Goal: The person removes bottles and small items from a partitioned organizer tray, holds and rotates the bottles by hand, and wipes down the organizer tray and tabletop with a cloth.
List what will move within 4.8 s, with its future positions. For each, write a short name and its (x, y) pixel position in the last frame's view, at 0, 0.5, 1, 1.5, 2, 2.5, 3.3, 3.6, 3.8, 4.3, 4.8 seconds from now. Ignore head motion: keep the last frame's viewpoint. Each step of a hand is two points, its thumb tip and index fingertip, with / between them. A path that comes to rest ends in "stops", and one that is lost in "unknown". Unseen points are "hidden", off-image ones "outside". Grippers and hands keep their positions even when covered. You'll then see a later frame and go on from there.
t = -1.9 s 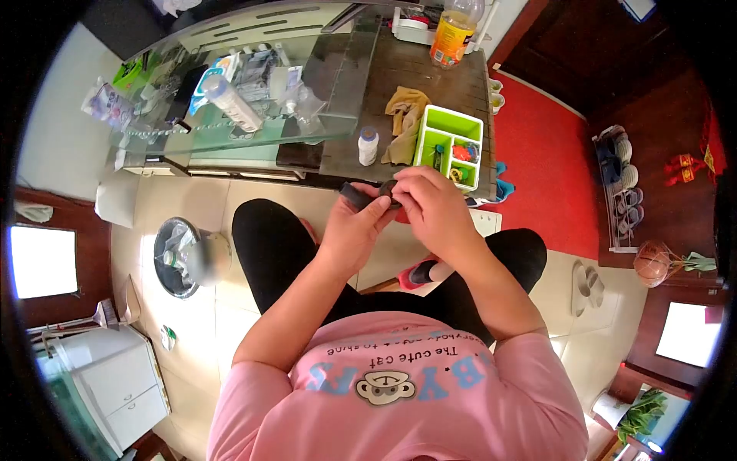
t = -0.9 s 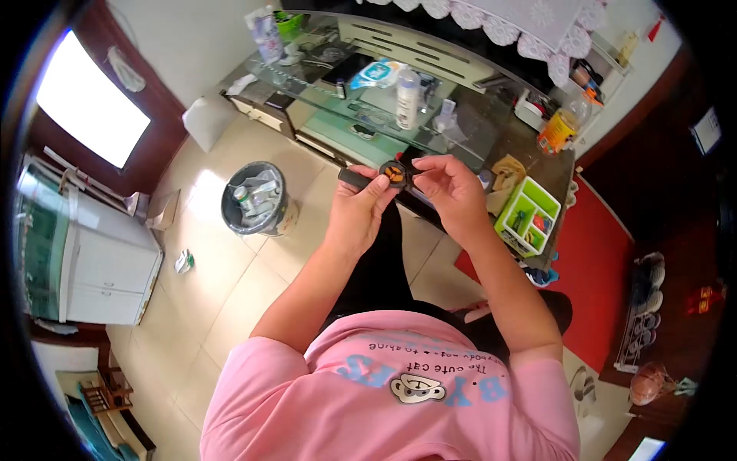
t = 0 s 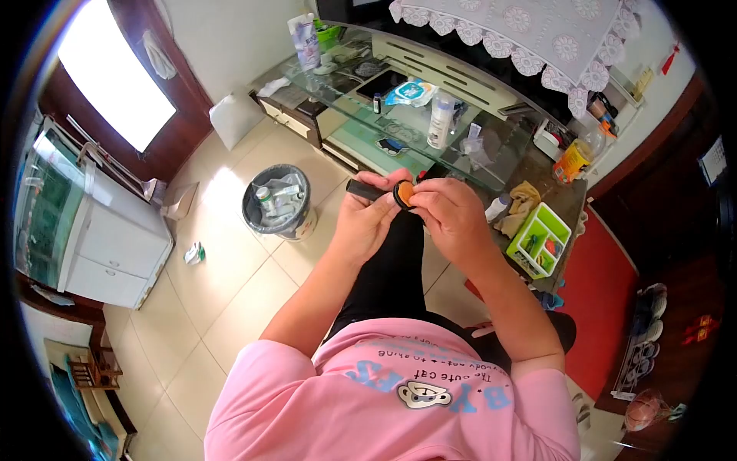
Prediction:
black gadget with round orange part: (381, 192) (394, 196) (395, 195) (335, 205) (306, 204) hidden hidden hidden hidden hidden hidden
thin dark pen-like tool: (437, 204) (437, 212) (430, 214) (425, 215) (480, 226) (564, 233) hidden hidden hidden hidden hidden
small blue cap: (539, 235) (539, 235) (539, 235) (539, 235) (539, 235) (539, 235) (543, 226) (544, 222) (543, 223) (506, 240) (499, 245)
left hand: (391, 197)/(383, 181) (401, 199)/(399, 186) (396, 195)/(401, 185) (334, 200)/(341, 195) (307, 194)/(307, 194) (494, 230)/(496, 230) (510, 253)/(512, 255) (504, 241)/(506, 243) (515, 221)/(519, 223) (504, 230)/(511, 237) (497, 237)/(503, 244)
right hand: (420, 208)/(418, 199) (423, 209)/(429, 201) (432, 191)/(434, 194) (439, 221)/(439, 215) (489, 228)/(489, 223) (566, 239)/(566, 237) (534, 240)/(534, 243) (545, 226)/(546, 223) (545, 228)/(546, 221) (569, 223)/(569, 220) (539, 238)/(535, 239)

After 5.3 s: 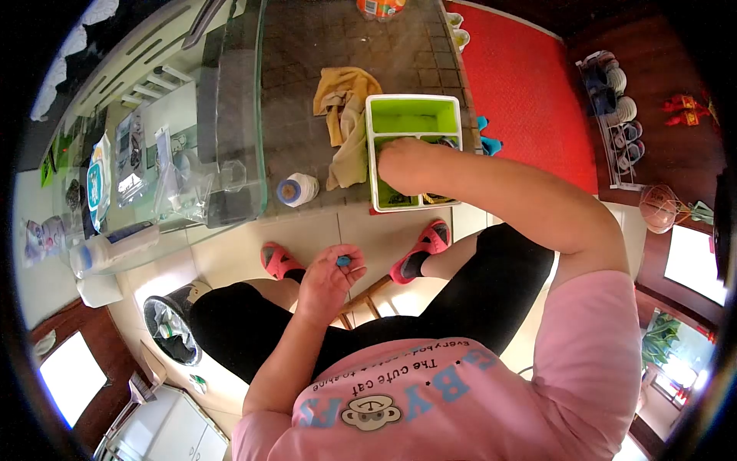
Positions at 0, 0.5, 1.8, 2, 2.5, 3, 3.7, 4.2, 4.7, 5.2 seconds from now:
green and white organizer tray: (415, 150) (415, 150) (415, 150) (415, 150) (415, 150) (415, 150) (415, 150) (425, 160) (458, 151) (420, 176)
small blue cap: (343, 262) (347, 258) (341, 313) hidden hidden hidden hidden hidden hidden hidden
small translucent grey cap: hidden hidden (371, 286) (349, 342) (200, 376) hidden hidden hidden hidden hidden
left hand: (329, 254)/(349, 249) (333, 251)/(353, 245) (324, 295)/(353, 276) (315, 334)/(354, 310) (183, 375)/(184, 359) (163, 362)/(173, 351) (278, 355)/(279, 333) (411, 282)/(411, 267) (449, 242)/(430, 220) (399, 223)/(387, 182)
right hand: (401, 175)/(400, 174) (401, 182)/(400, 181) (378, 279)/(373, 271) (369, 331)/(359, 324) (310, 408)/(303, 403) (281, 425)/(277, 419) (455, 181)/(460, 156) (470, 121)/(478, 118) (494, 196)/(496, 199) (410, 287)/(409, 279)

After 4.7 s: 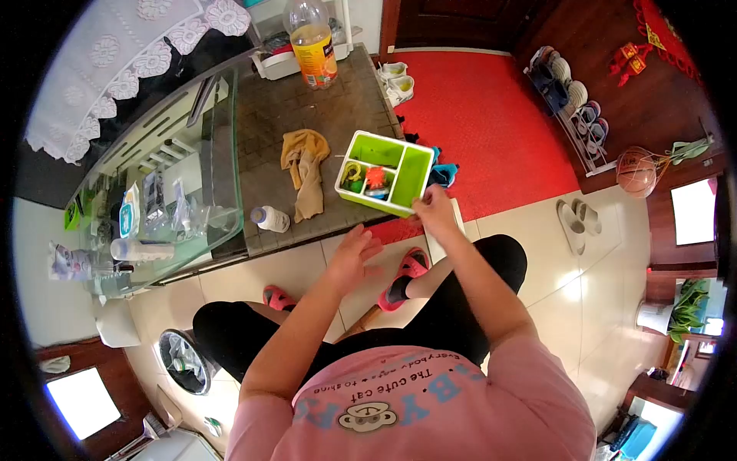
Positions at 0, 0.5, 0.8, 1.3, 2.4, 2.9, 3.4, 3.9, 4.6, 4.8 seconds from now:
green and white organizer tray: (385, 173) (355, 197) (350, 192) (348, 192) (348, 192) (345, 190) (343, 190) (347, 191) stops
yellow-tan cleaning cloth: (304, 168) (304, 168) (304, 168) (304, 168) (380, 239) (373, 246) (352, 227) (352, 223) (375, 223) (374, 230)
left hand: (369, 233)/(365, 227) (339, 231)/(325, 203) (326, 227)/(316, 200) (323, 234)/(306, 222) (317, 238)/(309, 230) (314, 219)/(324, 216) (314, 222)/(313, 221) (315, 220)/(319, 215) (317, 220)/(327, 218) (318, 221)/(327, 218)
right hand: (415, 198)/(420, 201) (351, 277)/(352, 274) (402, 236)/(401, 235) (314, 143)/(312, 130) (367, 224)/(356, 202) (345, 256)/(352, 231) (352, 200)/(350, 194) (342, 238)/(359, 224) (336, 249)/(341, 238) (333, 248)/(338, 236)

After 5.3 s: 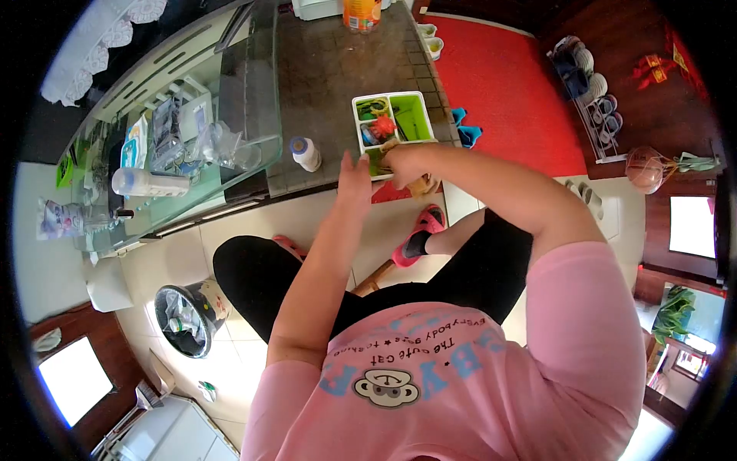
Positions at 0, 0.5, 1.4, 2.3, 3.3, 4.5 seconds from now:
green and white organizer tray: (394, 133) (396, 126) (405, 130) (405, 132) (407, 129) (386, 155)
yellow-tan cleaning cloth: (417, 179) (429, 166) (432, 178) (442, 186) (437, 156) (447, 193)
left hand: (364, 156)/(348, 154) (373, 153)/(369, 145) (376, 159)/(371, 148) (378, 155)/(366, 140) (371, 163)/(359, 168) (376, 190)/(363, 171)
right hand: (397, 186)/(396, 178) (416, 186)/(415, 163) (387, 192)/(384, 174) (425, 184)/(423, 176) (400, 176)/(405, 161) (448, 171)/(451, 160)

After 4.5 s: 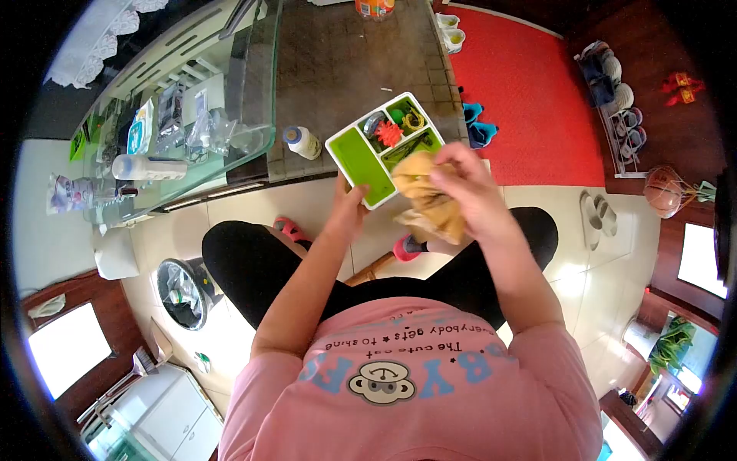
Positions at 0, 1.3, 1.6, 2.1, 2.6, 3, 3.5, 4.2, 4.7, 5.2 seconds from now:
yellow-tan cleaning cloth: (430, 198) (346, 182) (365, 169) (353, 159) (374, 189) (373, 202) (379, 202) (354, 183) (362, 201) (367, 180)
left hand: (367, 186)/(358, 164) (348, 167)/(352, 153) (350, 170)/(344, 154) (352, 171)/(347, 160) (349, 168)/(346, 157) (356, 170)/(354, 157) (355, 170)/(338, 150) (348, 171)/(339, 157) (347, 162)/(339, 151) (351, 164)/(333, 151)
right hand: (431, 175)/(437, 163) (333, 140)/(331, 135) (378, 133)/(377, 115) (342, 144)/(353, 126) (335, 128)/(336, 144) (315, 163)/(348, 187) (322, 172)/(355, 182) (354, 191)/(357, 169) (370, 201)/(361, 188) (376, 208)/(375, 205)

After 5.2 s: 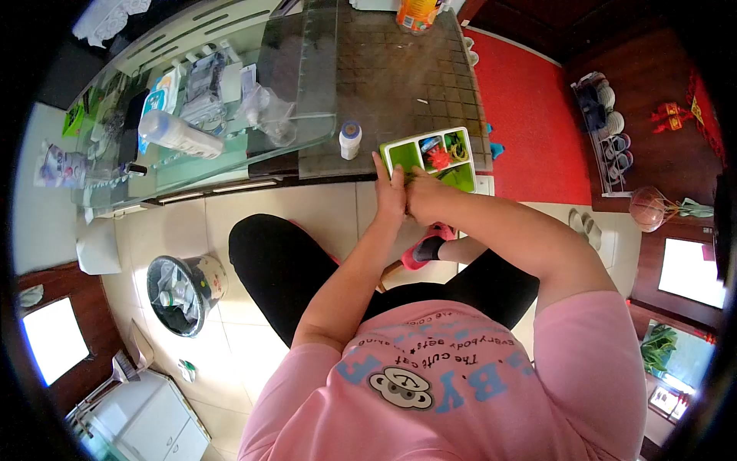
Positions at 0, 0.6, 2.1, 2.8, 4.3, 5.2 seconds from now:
green and white organizer tray: (427, 165) (449, 164) (449, 156) (437, 134) (455, 209) (455, 209)
yellow-tan cleaning cloth: (412, 184) (431, 199) (558, 221) (549, 205) (516, 211) (541, 244)
left hand: (399, 167)/(376, 153) (420, 169)/(404, 151) (412, 160)/(410, 150) (407, 128)/(394, 129) (377, 102)/(362, 97) (419, 226)/(415, 205)
right hand: (420, 212)/(417, 209) (442, 211)/(437, 206) (598, 207)/(586, 182) (586, 186)/(564, 168) (624, 171)/(614, 170) (629, 196)/(607, 170)

